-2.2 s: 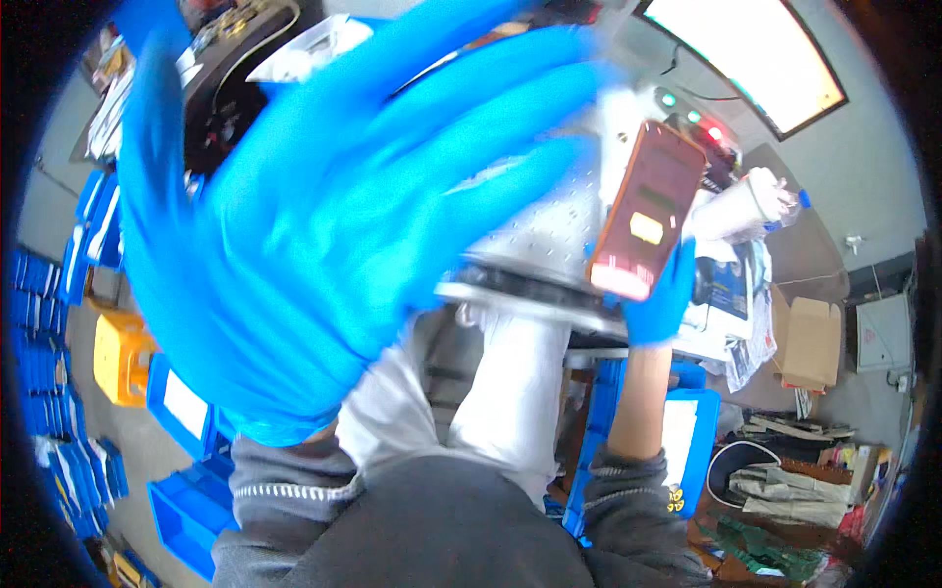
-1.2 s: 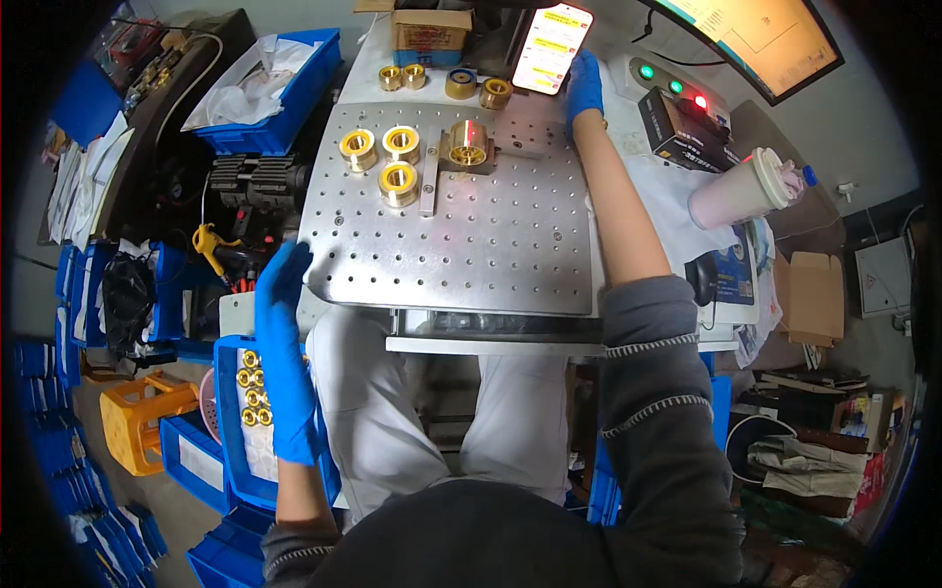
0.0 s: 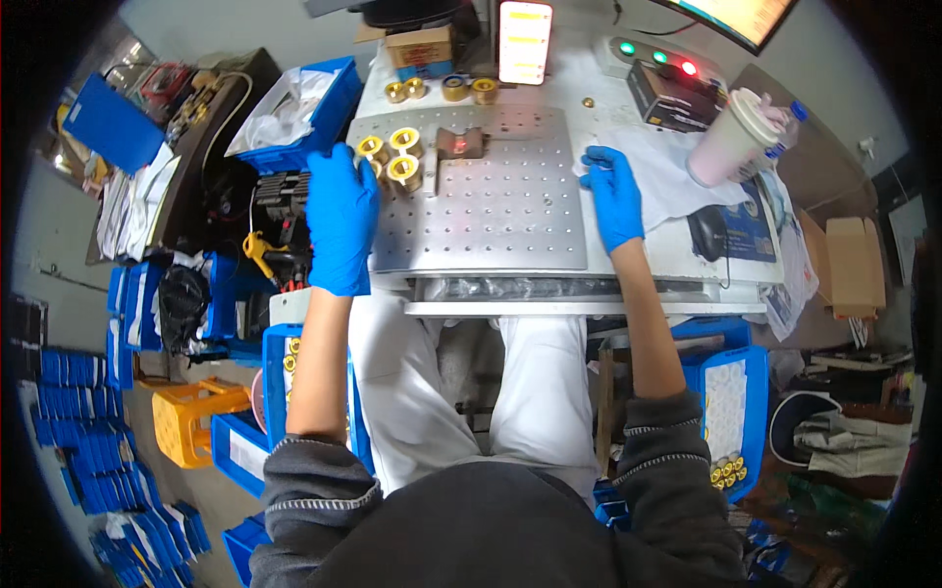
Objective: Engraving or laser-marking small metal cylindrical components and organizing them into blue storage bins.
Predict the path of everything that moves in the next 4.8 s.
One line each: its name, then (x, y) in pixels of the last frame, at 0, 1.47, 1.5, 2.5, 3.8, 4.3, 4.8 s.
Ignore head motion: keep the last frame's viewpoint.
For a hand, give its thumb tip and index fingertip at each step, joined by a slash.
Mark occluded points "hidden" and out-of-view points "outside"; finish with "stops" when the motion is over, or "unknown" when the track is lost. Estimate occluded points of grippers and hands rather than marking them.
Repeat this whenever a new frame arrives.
bunch of three brass fittings: (395, 156) (275, 388) (273, 398) (316, 417) (349, 435) hidden hidden
left hand: (372, 168)/(360, 158) (268, 382)/(274, 379) (272, 388)/(279, 386) (313, 416)/(316, 407) (340, 433)/(342, 428) (348, 428)/(348, 415) (355, 417)/(356, 414)
right hand: (591, 167)/(590, 152) (615, 154)/(607, 144) (621, 155)/(612, 145) (635, 156)/(629, 145) (636, 152)/(627, 143) (648, 156)/(640, 147) (642, 375)/(646, 362)

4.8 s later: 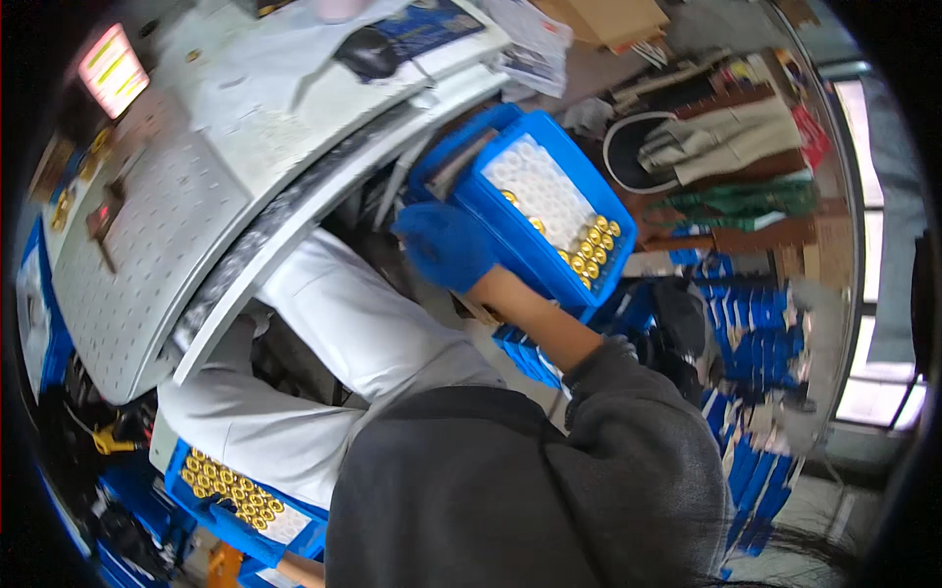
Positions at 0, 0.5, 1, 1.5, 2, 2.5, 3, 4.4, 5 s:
brass cylindrical fitting: hidden hidden hidden (384, 108) (220, 147) (104, 212) stops
brass cylindrical fitting: hidden hidden hidden (390, 106) (138, 216) (144, 181) stops
brass cylindrical fitting: hidden hidden hidden (389, 106) (264, 141) (158, 196) stops
brass cylindrical fitting: hidden hidden hidden (379, 109) (155, 234) stops
left hand: (276, 482)/(275, 478) (187, 456)/(188, 446) (199, 478)/(189, 467) (92, 390)/(81, 377) (77, 241)/(71, 236) (71, 248)/(68, 243) (75, 244)/(72, 240) (79, 251)/(80, 241) unknown
right hand: (412, 236)/(403, 222) (594, 236)/(601, 219) (593, 236)/(594, 221) (430, 121)/(412, 86) (163, 215)/(154, 207) (107, 194)/(125, 181) (84, 188)/(93, 189) (110, 157)/(122, 170) (132, 162)/(152, 163)

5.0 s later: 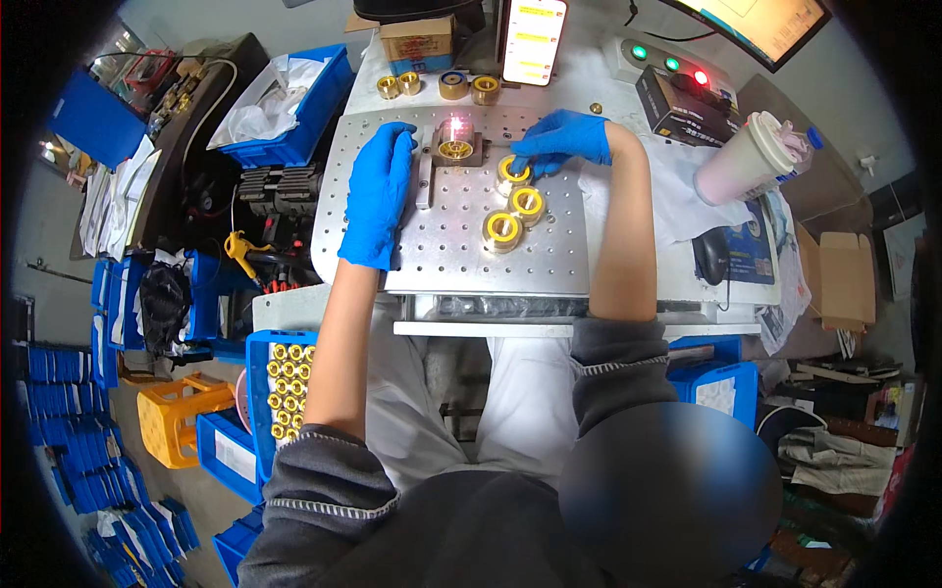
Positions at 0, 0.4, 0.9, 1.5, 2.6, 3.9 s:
brass cylindrical fitting: (455, 141) (455, 141) (455, 141) (455, 141) (382, 132) (383, 144)
brass cylindrical fitting: (514, 173) (527, 163) (516, 128) (503, 99) (461, 123) (456, 138)
brass cylindrical fitting: (525, 204) (525, 204) (525, 204) (525, 204) (525, 204) (516, 185)
right hand: (514, 145)/(522, 162) (513, 134)/(529, 148) (513, 100)/(508, 113) (514, 73)/(499, 77) (470, 100)/(461, 102) (515, 153)/(526, 170)

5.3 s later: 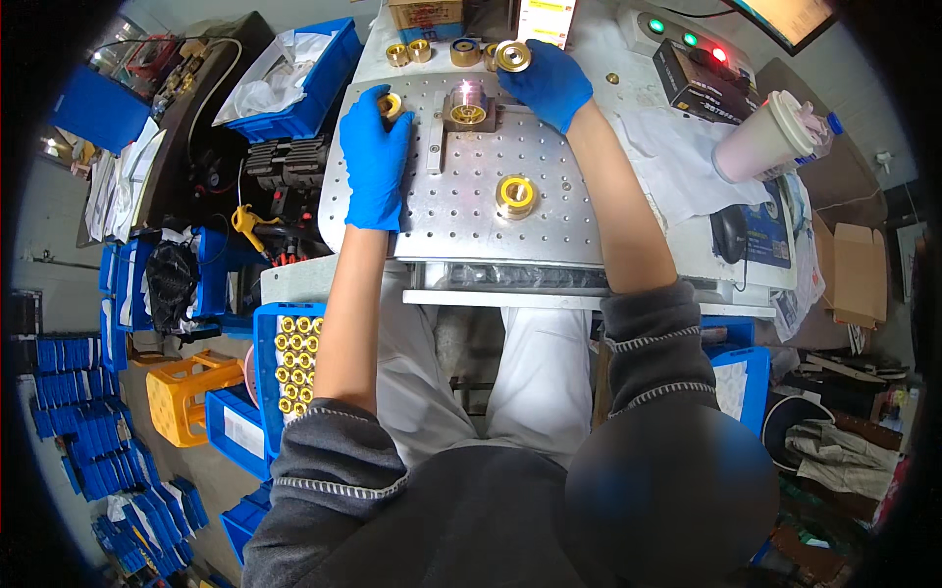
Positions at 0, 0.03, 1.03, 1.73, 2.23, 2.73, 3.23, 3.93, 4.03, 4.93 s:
brass cylindrical fitting: (389, 107) (385, 106) (377, 114) stops
brass cylindrical fitting: (468, 104) (468, 104) (468, 104) (467, 104) (405, 93) (413, 105) stops
brass cylindrical fitting: (512, 57) (513, 58) (509, 59) (498, 61) (466, 93) (466, 108) stops
brass cylindrical fitting: (515, 197) (515, 197) (515, 197) (515, 197) (515, 197) (515, 197) (517, 197) (516, 169) (518, 164) (514, 55)
left hand: (414, 117)/(393, 92) (411, 115)/(389, 91) (400, 117)/(369, 95) (461, 114)/(452, 79) (424, 106)/(397, 82) (424, 119)/(410, 100) (424, 115)/(404, 98) (422, 114)/(401, 95) (422, 114)/(400, 93) (434, 111)/(423, 90)
right hand: (499, 76)/(503, 55) (499, 76)/(505, 57) (497, 75)/(509, 55) (496, 79)/(495, 51) (476, 69)/(465, 73) (466, 84)/(465, 88) (516, 160)/(513, 178) (507, 148)/(518, 157) (509, 145)/(514, 151) (534, 46)/(514, 44)

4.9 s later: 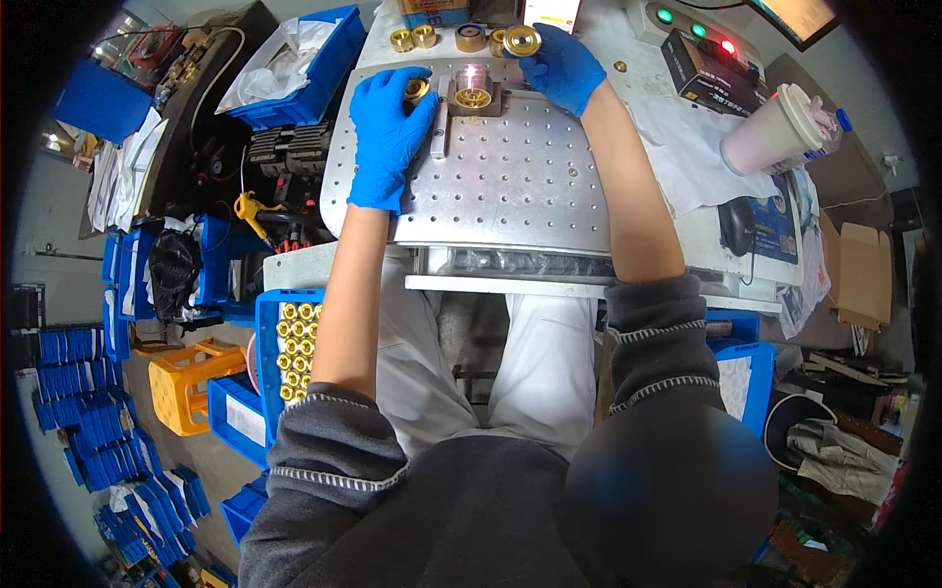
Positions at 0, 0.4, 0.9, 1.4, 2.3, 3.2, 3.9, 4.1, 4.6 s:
brass cylindrical fitting: (473, 90) (473, 90) (473, 90) (473, 90) (405, 127) (412, 131) stops
brass cylindrical fitting: (520, 41) (515, 45) (507, 45) (499, 48) (471, 88) (475, 97) stops
brass cylindrical fitting: hidden hidden hidden hidden hidden (710, 428) (705, 420) (713, 399) (710, 408)
left hand: (438, 96)/(427, 75) (434, 98)/(426, 81) (437, 99)/(425, 80) (482, 112)/(449, 57) (406, 142)/(387, 117) (359, 103)/(349, 95) (347, 100)/(341, 94) (354, 100)/(347, 96) (371, 111)/(362, 102)
right hand: (540, 33)/(519, 31) (530, 23)/(520, 28) (524, 28)/(511, 24) (513, 35)/(503, 35) (462, 66)/(459, 63) (560, 87)/(563, 84) (695, 418)/(696, 404) (702, 408)/(708, 389) (704, 408)/(708, 391)

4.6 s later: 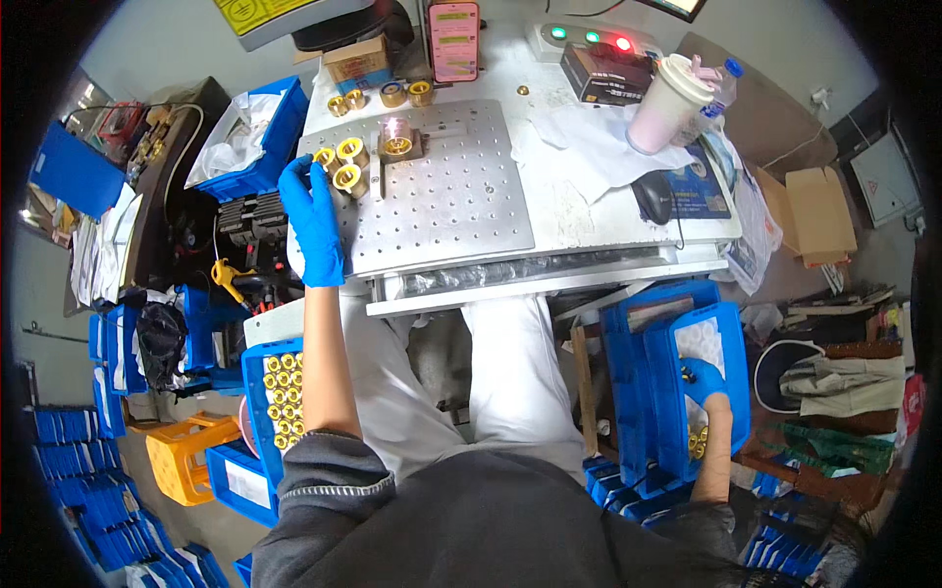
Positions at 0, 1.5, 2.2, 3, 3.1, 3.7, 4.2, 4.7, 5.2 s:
brass cylindrical fitting: (395, 138) (395, 138) (395, 139) (319, 185) (318, 176) hidden hidden hidden hidden
brass cylindrical fitting: (687, 376) (456, 176) (417, 95) (394, 135) stops
left hand: (316, 167)/(308, 159) (332, 157)/(323, 154) (404, 142)/(381, 117) (307, 196)/(305, 174) (318, 177)/(317, 151) (360, 176)/(364, 155) (230, 326)/(226, 313) (328, 470)/(327, 462) (350, 463)/(347, 451)
right hand: (683, 379)/(682, 362) (453, 184)/(466, 169) (422, 109)/(419, 72) (393, 109)/(391, 114) (397, 111)/(394, 114) (463, 60)/(456, 75) (475, 55)/(462, 69) (487, 50)/(471, 61) (491, 52)/(486, 55)

